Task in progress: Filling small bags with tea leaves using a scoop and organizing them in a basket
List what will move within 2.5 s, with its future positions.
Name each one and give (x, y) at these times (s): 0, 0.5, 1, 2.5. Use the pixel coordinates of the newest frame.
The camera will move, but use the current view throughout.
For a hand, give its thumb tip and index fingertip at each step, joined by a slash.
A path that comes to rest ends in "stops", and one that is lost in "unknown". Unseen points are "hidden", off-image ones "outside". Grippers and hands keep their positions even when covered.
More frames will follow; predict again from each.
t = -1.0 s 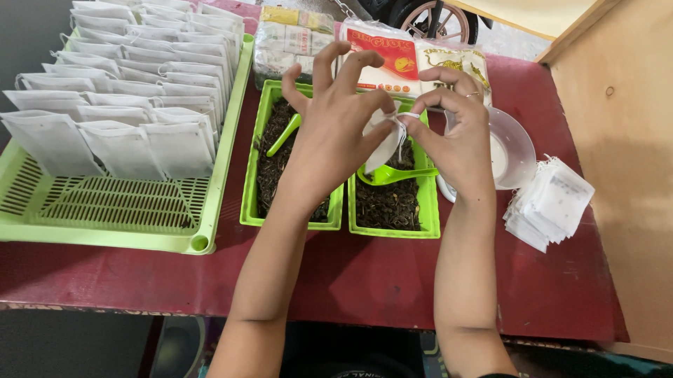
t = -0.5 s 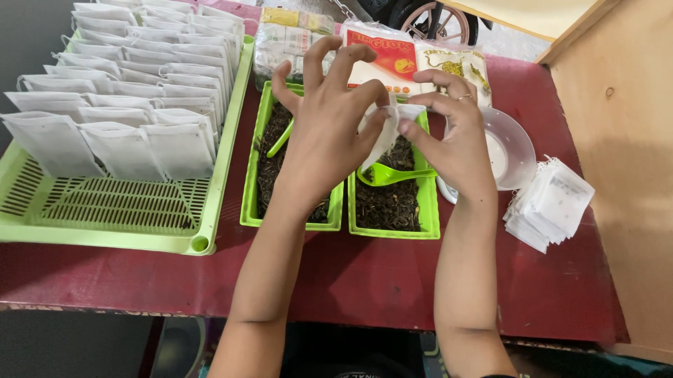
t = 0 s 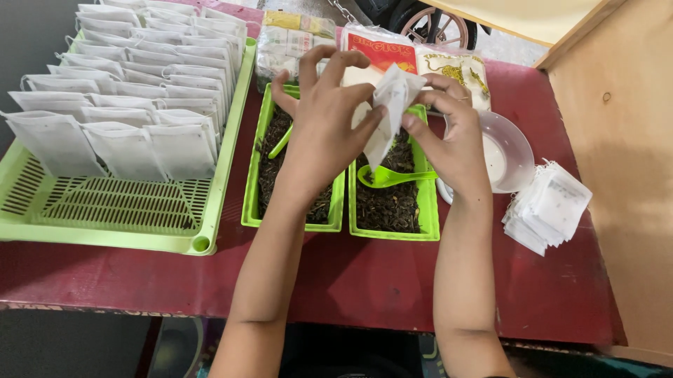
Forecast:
small white drawstring tea bag: (389, 110) (383, 127) (393, 122) (410, 94)
left hand: (383, 113)/(365, 119) (363, 117)/(356, 120) (401, 146)/(393, 122) (374, 126)/(367, 117)
right hand: (404, 115)/(407, 107) (402, 122)/(409, 125) (412, 113)/(413, 105) (429, 92)/(432, 96)

